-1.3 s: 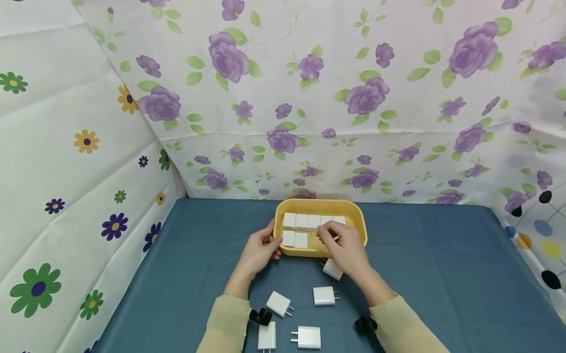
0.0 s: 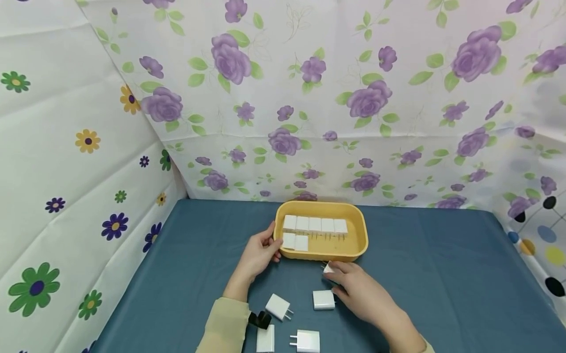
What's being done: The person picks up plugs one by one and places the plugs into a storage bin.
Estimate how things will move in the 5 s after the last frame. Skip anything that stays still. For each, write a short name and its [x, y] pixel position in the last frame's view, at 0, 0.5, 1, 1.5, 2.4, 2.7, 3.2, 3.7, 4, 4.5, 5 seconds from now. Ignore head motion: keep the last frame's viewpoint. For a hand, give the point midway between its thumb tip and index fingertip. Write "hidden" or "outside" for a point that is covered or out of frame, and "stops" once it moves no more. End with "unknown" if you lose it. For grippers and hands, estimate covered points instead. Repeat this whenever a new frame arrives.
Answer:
white plug: [330, 270] [342, 281] [351, 293] [350, 295] [341, 266] [336, 256] [328, 239] [321, 235] [318, 237] [316, 241] [315, 242]
right hand: [323, 281] [330, 291] [349, 289] [343, 293] [331, 257] [326, 246] [320, 231] [314, 230] [312, 234] [309, 239] [308, 240]

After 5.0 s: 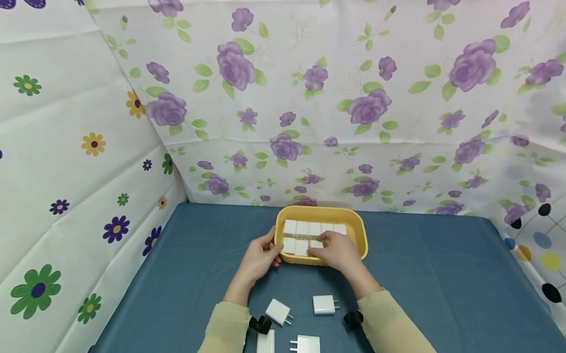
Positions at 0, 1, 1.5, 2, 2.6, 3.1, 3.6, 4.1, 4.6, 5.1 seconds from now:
right hand: [308, 244] [317, 236] [333, 231] [316, 274] [311, 307] [312, 306] [314, 305] stops

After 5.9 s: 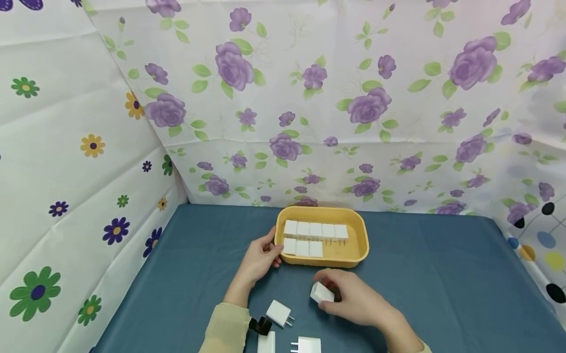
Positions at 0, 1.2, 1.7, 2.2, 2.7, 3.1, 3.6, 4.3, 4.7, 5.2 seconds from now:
white plug: [322, 293] [330, 247] stops
white plug: [309, 345] [309, 345] [309, 345] [309, 345] [309, 345] [309, 345] [309, 345] [309, 345] [308, 345] [310, 332]
right hand: [311, 288] [322, 245] [322, 246] [325, 239] [322, 239] [327, 237] [319, 277] [307, 332] [298, 346] [301, 333]

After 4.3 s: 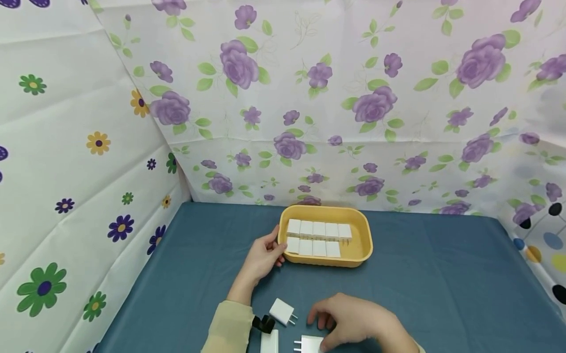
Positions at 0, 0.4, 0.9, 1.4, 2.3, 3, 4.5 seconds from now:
white plug: [312, 344] [311, 344] [313, 332] [318, 333] [314, 326] [312, 314] [350, 238]
right hand: [310, 331] [301, 344] [304, 332] [308, 323] [310, 322] [302, 312] [342, 234]

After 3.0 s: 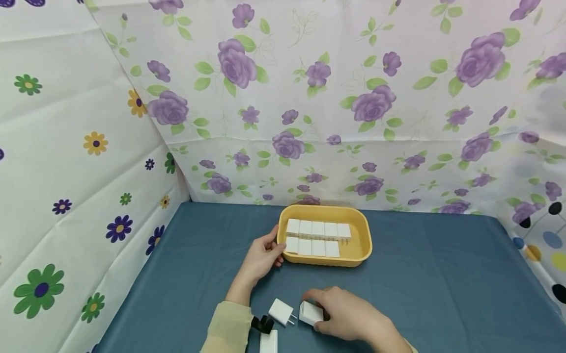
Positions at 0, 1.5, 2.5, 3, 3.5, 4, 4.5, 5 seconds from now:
white plug: [311, 314] [349, 237] [343, 246] [344, 250] stops
left hand: [279, 231] [279, 231] [278, 231] [279, 232] [279, 232] [279, 231] [274, 240] [283, 297]
right hand: [302, 312] [341, 234] [335, 248] [338, 238] [367, 231] [363, 235] stops

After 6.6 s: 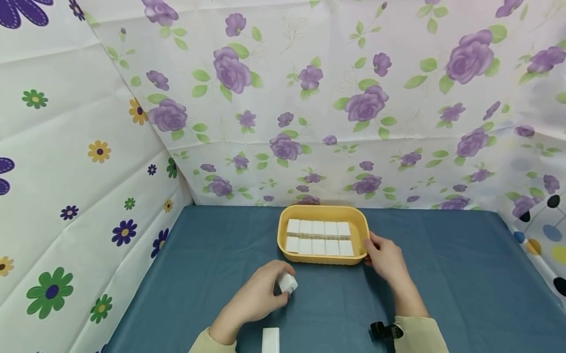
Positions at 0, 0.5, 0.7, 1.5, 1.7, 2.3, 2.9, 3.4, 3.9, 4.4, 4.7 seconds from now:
white plug: [287, 283] [290, 246] [293, 233] [297, 227] [297, 227] [297, 227] [297, 226] [297, 224] [292, 223] stops
left hand: [290, 281] [292, 244] [293, 231] [295, 224] [295, 225] [294, 227] [295, 229] [296, 221] [285, 266] [272, 313] [278, 331]

